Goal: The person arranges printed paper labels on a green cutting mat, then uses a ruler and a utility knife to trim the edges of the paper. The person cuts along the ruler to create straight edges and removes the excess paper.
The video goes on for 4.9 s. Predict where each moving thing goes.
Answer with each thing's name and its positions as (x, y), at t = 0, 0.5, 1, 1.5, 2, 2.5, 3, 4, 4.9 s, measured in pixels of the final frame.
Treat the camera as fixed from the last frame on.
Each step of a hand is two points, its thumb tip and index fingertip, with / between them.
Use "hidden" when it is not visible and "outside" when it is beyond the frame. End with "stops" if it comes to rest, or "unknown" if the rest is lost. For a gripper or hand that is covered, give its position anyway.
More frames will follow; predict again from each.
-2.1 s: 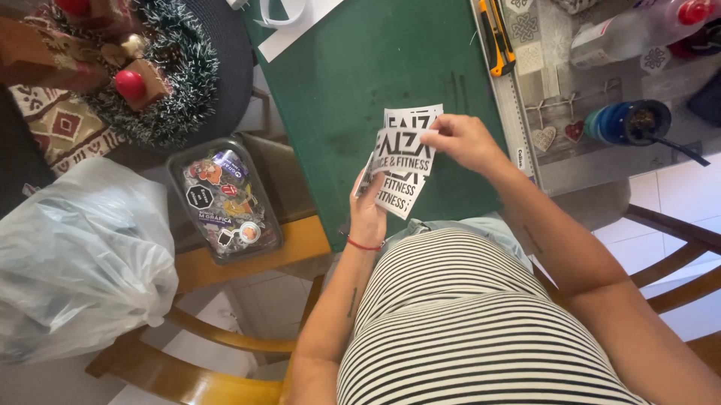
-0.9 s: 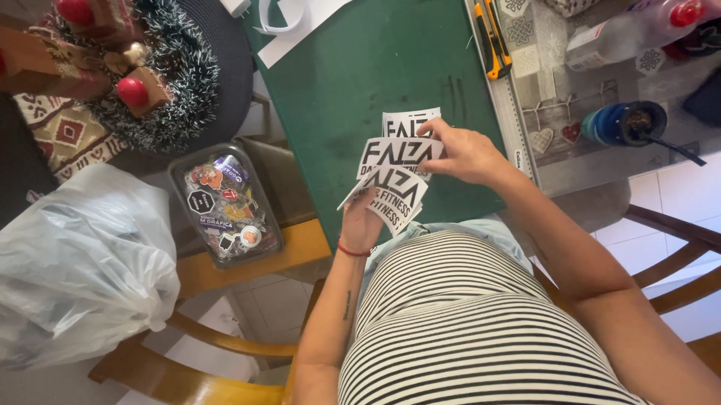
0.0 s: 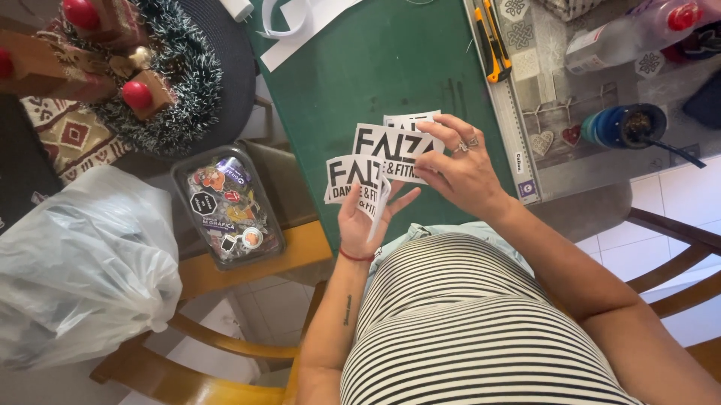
single printed FAIZA label: (394, 151) (397, 152) (399, 153) (399, 157) (401, 155) (403, 154) stops
left hand: (353, 179)/(374, 158) (354, 180)/(377, 156) (358, 182)/(379, 158) (350, 176)/(377, 155) (349, 173)/(379, 160) (356, 175)/(383, 153) (358, 171)/(382, 150) (358, 174)/(385, 144) (359, 174)/(384, 143)
right hand: (413, 170)/(418, 163) (414, 171)/(410, 158) (415, 174)/(415, 170) (414, 174)/(411, 168) (417, 172)/(421, 165) (418, 162)/(423, 165) (462, 128)/(462, 129) (425, 174)/(426, 166) (423, 173)/(426, 168)

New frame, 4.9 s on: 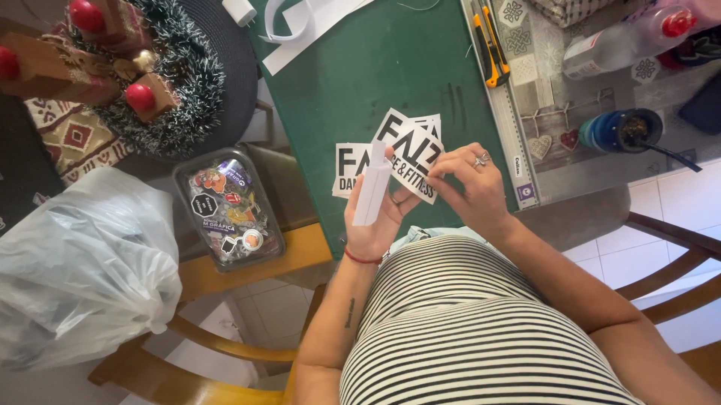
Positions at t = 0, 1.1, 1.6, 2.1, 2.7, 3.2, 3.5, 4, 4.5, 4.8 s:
stack of printed FAIZA labels: (363, 178) (360, 178) (369, 178) (368, 176) (373, 175) stops
single printed FAIZA label: (410, 155) (410, 155) (397, 131) (397, 128) (400, 128) (404, 129) (401, 127) (398, 127) stops
left hand: (361, 177)/(385, 147) (355, 179)/(383, 149) (361, 181)/(399, 154) (358, 177)/(395, 152) (361, 179)/(395, 157) (362, 179)/(395, 158) (362, 178)/(395, 156) (365, 180)/(397, 158) (365, 176)/(398, 154) (361, 180)/(393, 159)
right hand: (424, 177)/(427, 172) (427, 174)/(445, 148) (435, 165)/(442, 150) (427, 174)/(433, 166) (425, 181)/(429, 163) (426, 183)/(429, 165) (433, 180)/(439, 165) (440, 166)/(443, 168) (454, 158)/(454, 161) (441, 171)/(441, 165)

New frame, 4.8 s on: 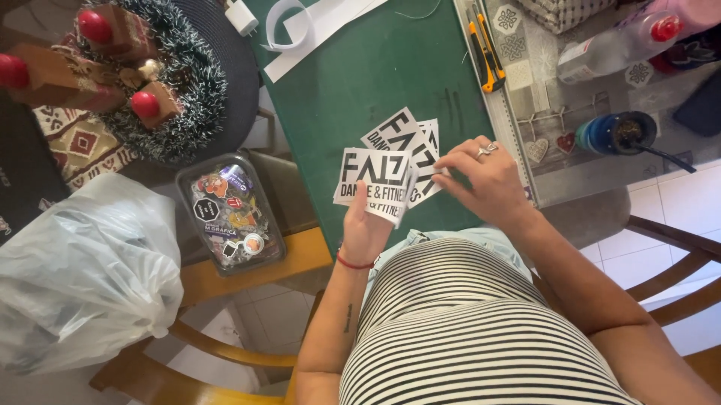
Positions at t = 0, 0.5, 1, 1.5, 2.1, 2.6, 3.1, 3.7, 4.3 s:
stack of printed FAIZA labels: (374, 181) (382, 183) (383, 183) (381, 183) (376, 185) (379, 184) (386, 184) (365, 194) (377, 187)
single printed FAIZA label: (392, 134) (397, 133) (398, 135) (397, 136) (410, 146) (413, 136) (413, 136) hidden hidden
left hand: (359, 182)/(391, 162) (363, 183)/(393, 160) (364, 183)/(396, 161) (361, 185)/(391, 161) (366, 184)/(378, 171) (376, 181)/(367, 165) (365, 174)/(373, 162) (350, 188)/(349, 174) (358, 179)/(361, 161)
right hand: (437, 173)/(437, 167) (430, 169)/(433, 168) (436, 170)/(442, 172) (499, 125)/(502, 138) (437, 145)/(429, 127) (399, 183)/(409, 173) (418, 163)/(420, 163) (441, 121)/(439, 117) (408, 169)/(413, 182)

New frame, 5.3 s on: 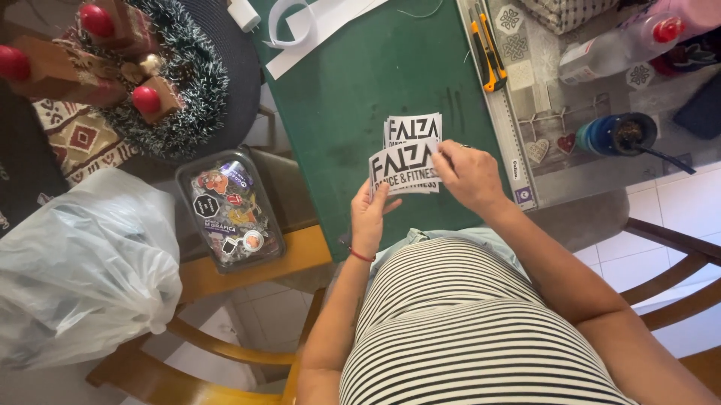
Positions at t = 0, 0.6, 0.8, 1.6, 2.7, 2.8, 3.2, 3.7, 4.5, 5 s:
stack of printed FAIZA labels: (403, 171) (404, 187) (388, 187) (398, 169) (367, 178) (367, 177) (392, 170) (395, 169) (383, 173) (366, 174)
left hand: (385, 183)/(386, 171) (384, 186)/(383, 173) (369, 190)/(369, 178) (381, 181)/(372, 163) (351, 185)/(350, 174) (353, 185)/(351, 172) (378, 183)/(360, 162) (375, 182)/(364, 162) (363, 178)/(366, 166) (348, 183)/(355, 176)
right hand: (432, 157)/(442, 161) (451, 128)/(455, 147) (451, 124)/(454, 145) (418, 172)/(437, 167) (436, 132)/(452, 123) (434, 132)/(447, 130) (419, 171)/(428, 169) (431, 164)/(432, 169) (442, 142)/(444, 155) (449, 133)/(456, 145)

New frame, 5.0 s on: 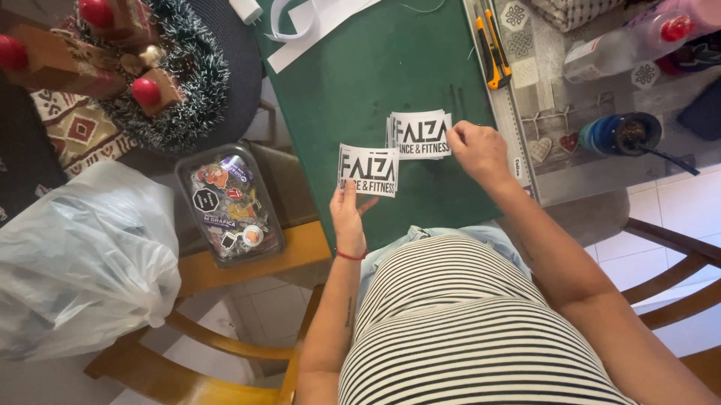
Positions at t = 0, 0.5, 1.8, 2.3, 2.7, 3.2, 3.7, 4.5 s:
stack of printed FAIZA labels: (367, 171) (379, 166) (400, 169) (404, 172) (406, 173) (402, 171) (403, 177) (380, 167)
single printed FAIZA label: hidden hidden hidden hidden hidden hidden (406, 178) (444, 194)
left hand: (349, 179)/(356, 173) (359, 178)/(362, 168) (387, 191)/(368, 161) (383, 197)/(373, 155) (381, 197)/(375, 156) (378, 197)/(369, 155) (386, 198)/(366, 158) (367, 188)/(344, 156)
right hand: (451, 131)/(459, 143) (412, 169)/(418, 168) (431, 163)/(430, 129) (433, 159)/(420, 142) (442, 149)/(424, 140) (437, 152)/(420, 144) (429, 156)/(431, 152) (451, 177)/(455, 171)

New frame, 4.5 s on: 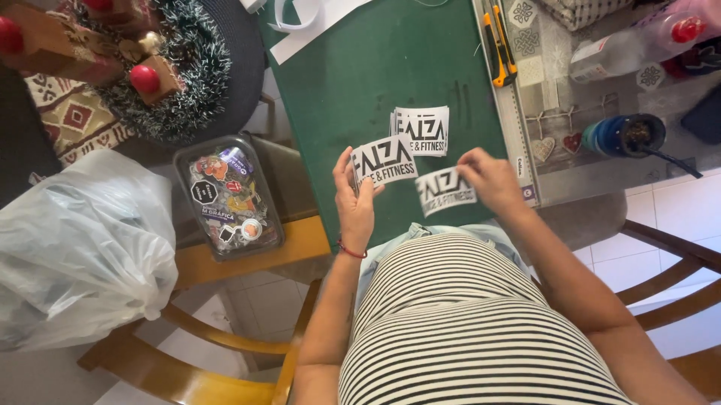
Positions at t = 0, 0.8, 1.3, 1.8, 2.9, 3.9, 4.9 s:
stack of printed FAIZA labels: (383, 161) (397, 172) (394, 169) (368, 172) (408, 166) hidden hidden
single printed FAIZA label: (446, 190) (423, 194) stops
left hand: (369, 181)/(347, 148) (378, 177)/(368, 153) (373, 175)/(363, 151) (349, 185)/(334, 160) (365, 168)/(384, 161) (395, 136)/(396, 117) (398, 148)/(402, 122)
right hand: (454, 173)/(458, 168) (427, 166)/(435, 170) (436, 161)/(440, 175) (456, 130)/(457, 141) (432, 156)/(440, 169) (442, 130)/(448, 114) (440, 128)/(440, 124)

